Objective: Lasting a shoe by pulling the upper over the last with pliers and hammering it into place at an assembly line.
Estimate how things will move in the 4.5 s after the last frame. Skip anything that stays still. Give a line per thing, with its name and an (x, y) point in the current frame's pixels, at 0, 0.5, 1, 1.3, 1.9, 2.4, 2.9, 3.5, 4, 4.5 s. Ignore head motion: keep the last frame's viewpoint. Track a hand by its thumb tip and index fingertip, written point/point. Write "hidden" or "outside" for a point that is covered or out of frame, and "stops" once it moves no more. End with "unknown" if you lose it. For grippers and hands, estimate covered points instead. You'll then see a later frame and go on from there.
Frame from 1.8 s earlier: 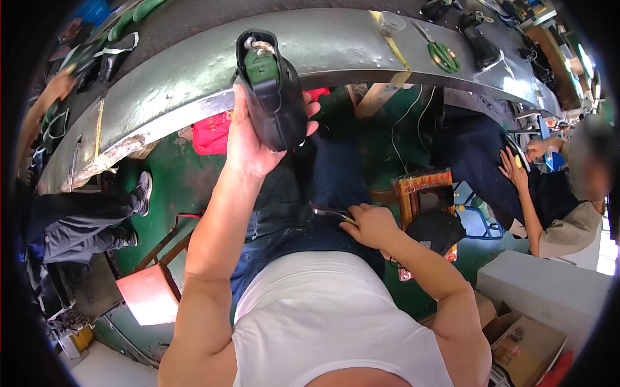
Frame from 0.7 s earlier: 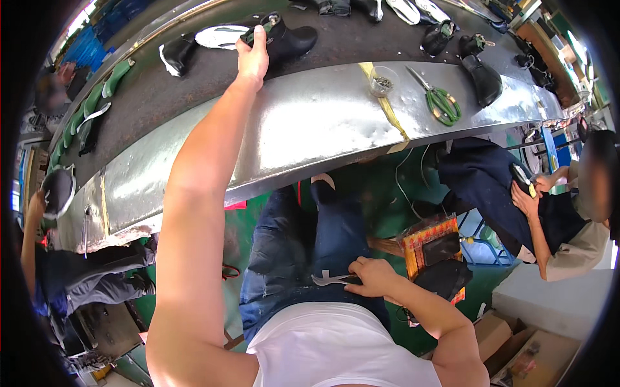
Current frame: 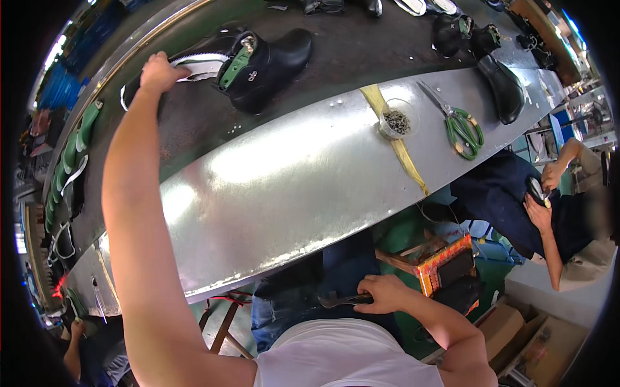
black boot with white insole on a last: (205, 58) (207, 55) (142, 133) (295, 314) (324, 309) (317, 336) (314, 330) (322, 315) (327, 333) (332, 302)
lasting pliers with yellow handles: (349, 300) (352, 308) (355, 313) (374, 296) (367, 310) (348, 320) (340, 313) (348, 304) (387, 292) (376, 301)
left hand: (184, 74)/(164, 56) (203, 77)/(172, 73) (156, 174)/(150, 146) (302, 338)/(281, 300) (325, 278)/(325, 260) (309, 318)/(301, 293) (303, 310)/(299, 292) (324, 322)/(303, 290) (314, 329)/(294, 305) (326, 303)/(317, 280)
right hand: (357, 309)/(363, 294) (358, 316)/(365, 301) (363, 322)/(367, 307) (380, 299)/(374, 304) (362, 322)/(362, 320) (348, 334)/(347, 333) (348, 324)/(352, 315) (354, 318)/(360, 317) (382, 301)/(379, 298) (379, 321)/(378, 314)

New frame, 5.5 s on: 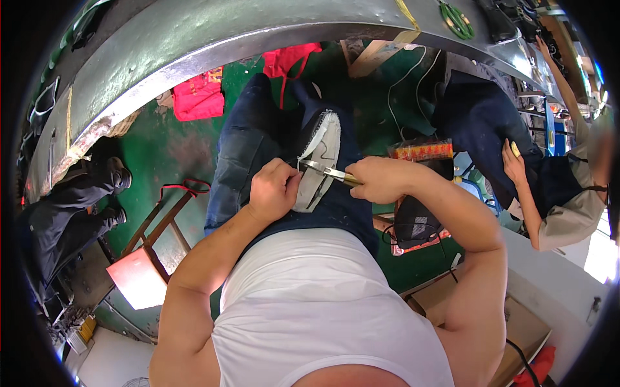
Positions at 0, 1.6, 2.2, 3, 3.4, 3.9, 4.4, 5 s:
black boot with white insole on a last: (316, 160) (313, 157) (284, 147) (293, 152) (294, 157) (289, 157) (297, 147) (306, 162)
lasting pliers with yellow handles: (332, 173) (337, 175) (357, 177) (349, 182) (342, 187) (362, 214) (362, 181) (342, 188)
left hand: (297, 174)/(293, 175) (302, 161)/(294, 136) (272, 116)/(285, 119) (285, 122)/(286, 127) (305, 117)/(276, 112) (297, 110)/(278, 116) (312, 138)/(284, 113) (285, 160)/(285, 156)
right hand: (356, 195)/(363, 188) (350, 184)/(350, 174) (360, 202)/(354, 197) (363, 203)/(365, 200) (360, 206)/(365, 201) (374, 245)/(375, 234) (362, 203)/(359, 203) (351, 212)/(356, 209)

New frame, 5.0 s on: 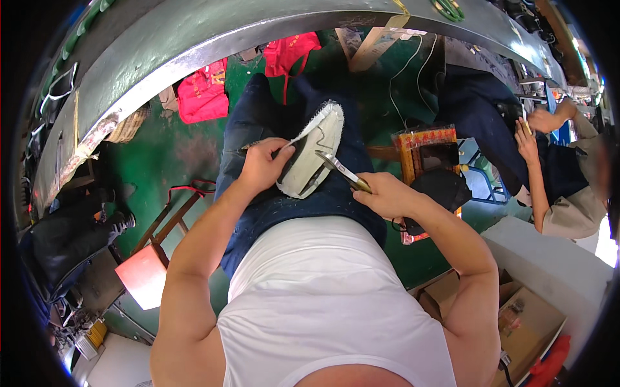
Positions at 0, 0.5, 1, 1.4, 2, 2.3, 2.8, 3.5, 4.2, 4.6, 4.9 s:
black boot with white insole on a last: (310, 150) (318, 153) (316, 148) (319, 150) (318, 146) (317, 147) (315, 147) (296, 129) (302, 142) stops
lasting pliers with yellow handles: (346, 172) (339, 165) (341, 161) (346, 161) (355, 130) (330, 118) (335, 155) (364, 155) (341, 157) (303, 197) (326, 150)
left hand: (289, 149)/(289, 146) (300, 160)/(298, 155) (309, 163)/(301, 129) (316, 166)/(302, 123) (311, 151)/(319, 123) (309, 156)/(308, 126) (302, 180)/(289, 137) (286, 79)/(301, 94) (308, 178)/(286, 145) (310, 186)/(290, 144) (311, 187)/(287, 145)
right hand: (356, 196)/(362, 193) (348, 183)/(362, 187) (357, 164)/(355, 153) (368, 169)/(362, 142) (357, 142)/(365, 157) (337, 130)/(345, 139) (336, 166)/(350, 165) (367, 153)/(354, 167) (355, 177)/(350, 160) (330, 199)/(311, 186) (356, 158)/(339, 136)

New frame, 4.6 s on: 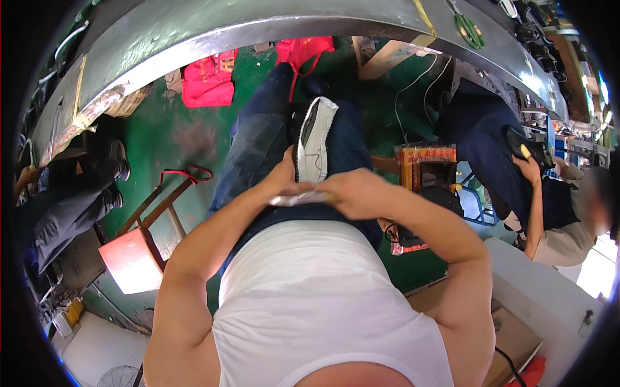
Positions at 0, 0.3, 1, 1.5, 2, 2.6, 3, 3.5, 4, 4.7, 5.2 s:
lasting pliers with yellow handles: (305, 198) (333, 154) (335, 143) (330, 165) (350, 152) (341, 152) (322, 154) (318, 136) (340, 141) (325, 126) (332, 141)
left hand: (311, 187)/(296, 143) (311, 188)/(291, 143) (314, 183)/(290, 138) (316, 178)/(290, 133) (326, 180)/(294, 136) (325, 181)/(293, 136) (271, 132)/(294, 134) (285, 133)/(284, 124) (302, 148)/(301, 119) (299, 156)/(285, 133) (307, 150)/(302, 144)
right hand: (331, 204)/(315, 189) (362, 166)/(348, 143) (364, 147)/(350, 124) (344, 182)/(342, 172) (371, 174)/(370, 160) (365, 172)/(371, 165) (335, 170)/(339, 162) (339, 153)/(341, 141) (349, 164)/(353, 165) (332, 142)/(344, 145) (337, 156)/(342, 166)

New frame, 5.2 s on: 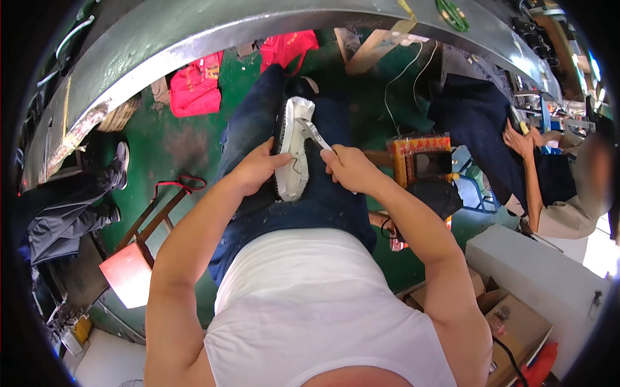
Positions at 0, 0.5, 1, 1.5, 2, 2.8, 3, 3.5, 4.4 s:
black boot with white insole on a last: (293, 148) (301, 147) (291, 160) (241, 165) outside outside stops
lasting pliers with yellow handles: (318, 138) (327, 112) (315, 117) (314, 100) outside outside outside stops
left hand: (293, 150)/(288, 145) (289, 179)/(277, 119) (270, 173)/(280, 135) (246, 174)/(250, 141) outside (206, 72)/(199, 51) (200, 150)/(197, 149) (175, 150)/(177, 154) (192, 265)/(187, 254)
right hand: (323, 154)/(330, 164) (321, 130)/(314, 137) (304, 137)/(306, 143) (311, 125)/(305, 121) outside outside (324, 104)/(334, 87) (347, 131)/(357, 133) (381, 217)/(388, 208)

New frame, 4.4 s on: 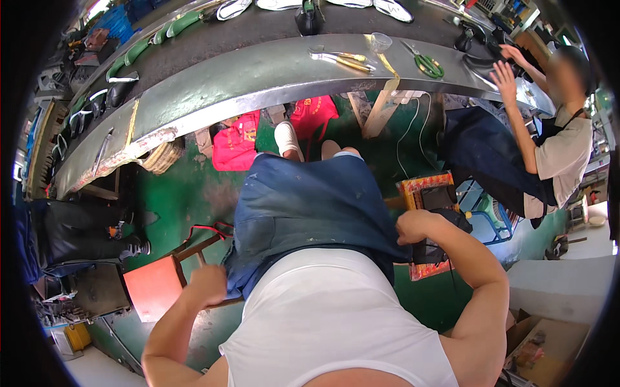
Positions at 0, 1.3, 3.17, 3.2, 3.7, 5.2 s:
black ankle boot with side zipper: hidden hidden (198, 35) (198, 35) (198, 35) (221, 88)
left hand: (224, 284)/(221, 276) (219, 348)/(214, 345) (333, 244)/(331, 242) (333, 248)/(331, 246) (216, 51)/(218, 55) (210, 62)/(194, 61)
right hand: (399, 243)/(405, 236) (341, 62)/(350, 50) (339, 67)/(348, 53) (339, 67)/(348, 53) (344, 76)/(351, 58) (260, 102)/(267, 85)

